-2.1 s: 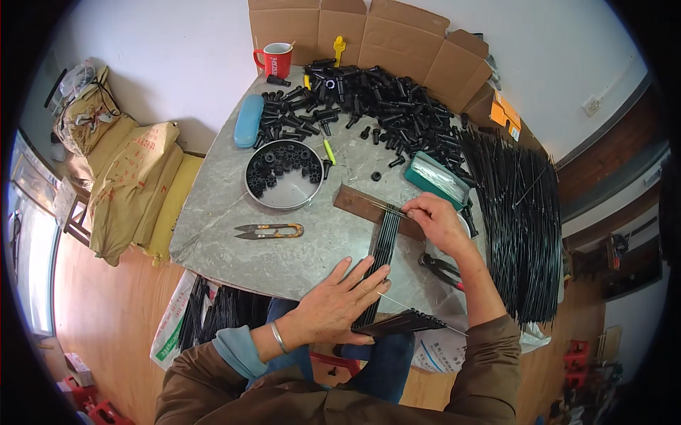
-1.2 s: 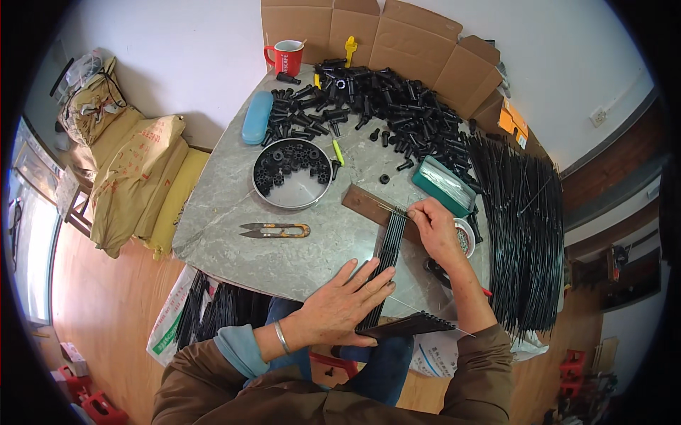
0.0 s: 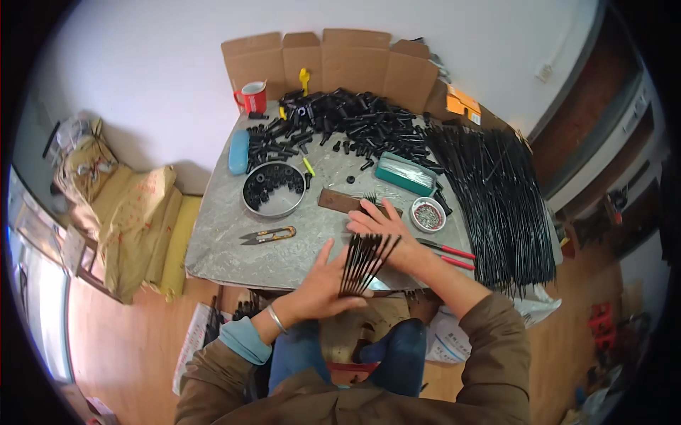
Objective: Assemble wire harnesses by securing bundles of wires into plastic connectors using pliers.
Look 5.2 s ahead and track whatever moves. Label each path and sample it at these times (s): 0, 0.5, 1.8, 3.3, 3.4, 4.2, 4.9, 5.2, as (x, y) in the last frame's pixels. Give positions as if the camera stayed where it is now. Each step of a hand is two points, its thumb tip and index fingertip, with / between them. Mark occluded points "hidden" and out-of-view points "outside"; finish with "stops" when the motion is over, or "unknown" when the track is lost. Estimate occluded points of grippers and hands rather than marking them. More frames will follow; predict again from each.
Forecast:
bundle of black metal ribs: (360, 271) (344, 321) (386, 304) (367, 378) (367, 382) (360, 383) (357, 383) (360, 369)
left hand: (363, 310)/(371, 289) (308, 354)/(304, 350) (386, 313)/(380, 329) (376, 355)/(384, 351) (374, 355)/(385, 350) (365, 354)/(371, 337) (371, 355)/(371, 351) (345, 303)/(349, 295)
right hand: (364, 247)/(353, 225) (362, 329)/(359, 334) (325, 359)/(320, 359) (407, 325)/(378, 309) (415, 337)/(377, 318) (391, 339)/(389, 334) (372, 371)/(361, 357) (360, 349)/(348, 343)

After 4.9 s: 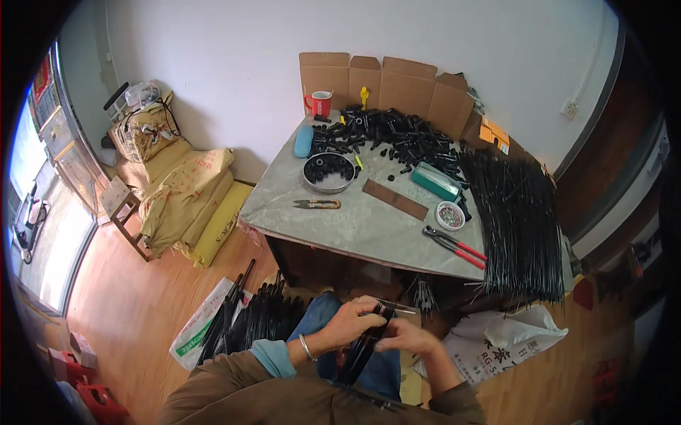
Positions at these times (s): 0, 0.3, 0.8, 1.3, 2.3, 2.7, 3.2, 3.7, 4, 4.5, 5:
bundle of black metal ribs: (362, 348) (367, 336) (389, 316) (391, 321) (364, 340) (350, 345) (350, 347) (350, 348) (350, 347) (351, 345) (355, 342)
thin silver tie wire: (395, 307) (392, 299) (411, 296) (404, 295) (387, 292) (368, 289) stops
black plastic tubular connector: hidden hidden hidden (386, 159) (343, 281) (335, 284) (334, 281) (337, 278) (338, 276) (335, 274) (333, 288)
left hand: (381, 319)/(382, 318) (369, 265)/(373, 265) (382, 139)/(376, 136) (385, 155)/(380, 150) (357, 281)/(360, 277) (348, 282)/(352, 277) (348, 279)/(349, 274) (354, 279)/(351, 275) (356, 280)/(352, 276) (354, 278)/(354, 275) (354, 296)/(352, 288)
right hand: (378, 340)/(371, 327) (373, 316)/(362, 311) (389, 306)/(380, 302) (393, 307)/(383, 304) (375, 305)/(367, 308) (355, 309)/(348, 309) (357, 310)/(350, 311) (357, 310)/(352, 313) (357, 309)/(352, 313) (356, 309)/(352, 304) (357, 309)/(353, 304)

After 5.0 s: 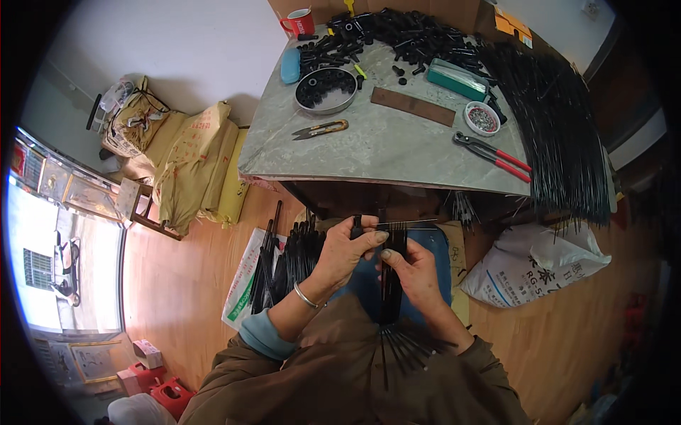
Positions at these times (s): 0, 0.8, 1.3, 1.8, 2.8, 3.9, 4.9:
thin silver tie wire: (403, 223) (400, 223) (397, 230) (403, 231) (405, 229) (407, 226) (399, 245)
black plastic tubular connector: (356, 228) (359, 232) (363, 237) (363, 241) (391, 201) (391, 210) (397, 224)
left hand: (382, 234)/(379, 223) (382, 233)/(381, 224) (382, 243)/(379, 234) (385, 246)/(382, 239) (392, 198)/(405, 193) (386, 205)/(400, 200) (398, 255)/(401, 236)
right hand: (387, 250)/(383, 243) (386, 251)/(378, 253) (390, 260)/(376, 261) (386, 263)/(378, 262) (387, 250)/(390, 245) (391, 249)/(391, 244) (396, 258)/(388, 257)

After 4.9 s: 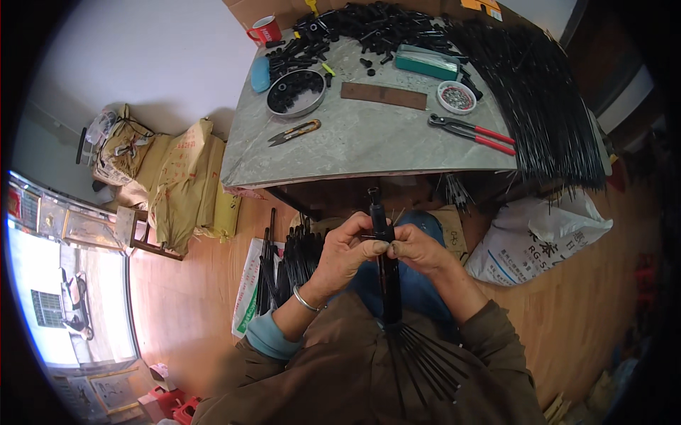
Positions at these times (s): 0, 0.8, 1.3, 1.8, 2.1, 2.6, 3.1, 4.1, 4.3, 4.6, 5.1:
bundle of black metal ribs: (390, 289) (389, 294) (392, 294) (386, 298) (381, 268) (378, 264) (375, 262) (373, 262) (373, 260) (372, 264) (370, 271)
thin silver tie wire: (383, 236) (388, 231) (398, 226) (417, 204) (401, 196) (394, 201) (387, 199) (380, 208) (384, 205) (387, 212) (382, 219)
black plastic tubular connector: (378, 215) (375, 219) (379, 218) (399, 187) (384, 180) (377, 181) (366, 182) (366, 193) (365, 189) (365, 193) (365, 202)
left hand: (382, 246)/(384, 226) (375, 246)/(373, 229) (374, 247)/(377, 227) (402, 265)/(404, 234) (385, 206)/(379, 187) (378, 211)/(375, 193) (370, 209)/(367, 196) (363, 213)/(366, 197) (366, 212)/(369, 197) (368, 214)/(373, 201) (364, 225)/(377, 213)
right hand: (382, 249)/(375, 249) (384, 253)/(371, 249) (385, 252)/(371, 243) (396, 216)/(392, 212) (380, 211)/(383, 193) (378, 219)/(384, 218) (368, 217)/(374, 223) (371, 221)/(377, 227) (366, 223)/(378, 226) (364, 231)/(377, 232) (364, 238)/(377, 236)

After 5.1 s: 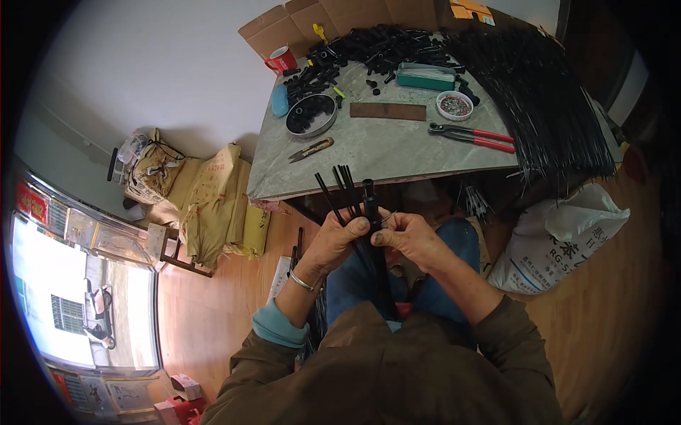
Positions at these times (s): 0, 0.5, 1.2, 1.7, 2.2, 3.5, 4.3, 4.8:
bundle of black metal ribs: (378, 266) (377, 254) (385, 254) (383, 251) (369, 247) (376, 257) stops
thin silver tie wire: (387, 218) (381, 203) (392, 204) (397, 207) (381, 206) (392, 209) hidden hidden
black plastic tubular connector: (371, 203) (365, 185) (380, 182) (379, 183) (362, 182) (378, 182) stops
red-handled pliers: (470, 136) (470, 136) (470, 136) (470, 136) (459, 133) (409, 256) (412, 188) (429, 225)
left hand: (367, 221)/(383, 213) (361, 197)/(382, 200) (375, 196)/(389, 199) (377, 200)/(389, 201) (363, 195)/(378, 203) (379, 197)/(387, 202) (378, 199)/(391, 205) (373, 194)/(386, 202)
right hand: (372, 236)/(385, 236) (366, 220)/(381, 197) (394, 209)/(396, 215) (408, 199)/(406, 207) (474, 138)/(480, 134) (405, 276)/(410, 266) (399, 214)/(413, 203) (437, 236)/(436, 225)

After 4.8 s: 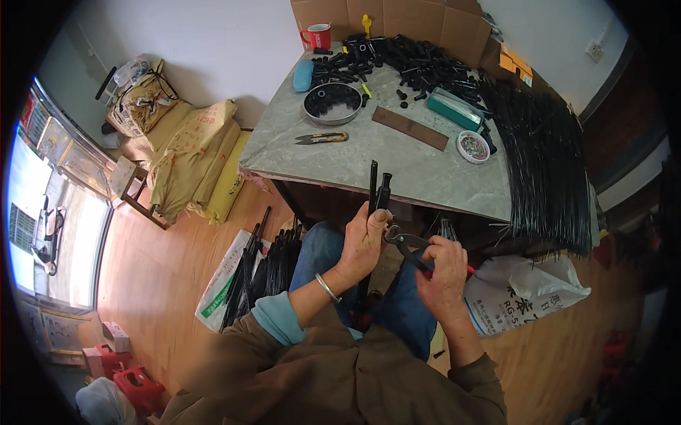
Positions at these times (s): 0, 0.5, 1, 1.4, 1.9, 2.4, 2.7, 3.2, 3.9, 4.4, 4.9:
black plastic tubular connector: (384, 193) (390, 194) (387, 197) (381, 195) (381, 194) (387, 194) (395, 199) (392, 200) (392, 200) (394, 198) (400, 197)
red-handled pliers: (424, 254) (420, 253) (419, 263) (418, 259) (411, 272) (412, 269) (412, 282) (414, 281) (415, 277) (412, 278) (430, 266)
left hand: (382, 208)/(387, 217) (389, 210)/(387, 222) (378, 210)/(390, 227) (373, 207)/(385, 224) (371, 206)/(383, 224) (376, 206)/(388, 223) (383, 211)/(393, 229) (380, 211)/(390, 225) (378, 210)/(393, 234) (380, 205)/(395, 232) (390, 207)/(397, 225)
right hand: (424, 264)/(430, 255) (427, 266)/(433, 254) (428, 282)/(424, 272) (431, 282)/(431, 268) (425, 299)/(420, 294) (427, 294)/(419, 282) (425, 311)/(421, 311) (430, 298)/(422, 301) (436, 295)/(415, 292) (421, 300)/(413, 312) (438, 293)/(449, 293)

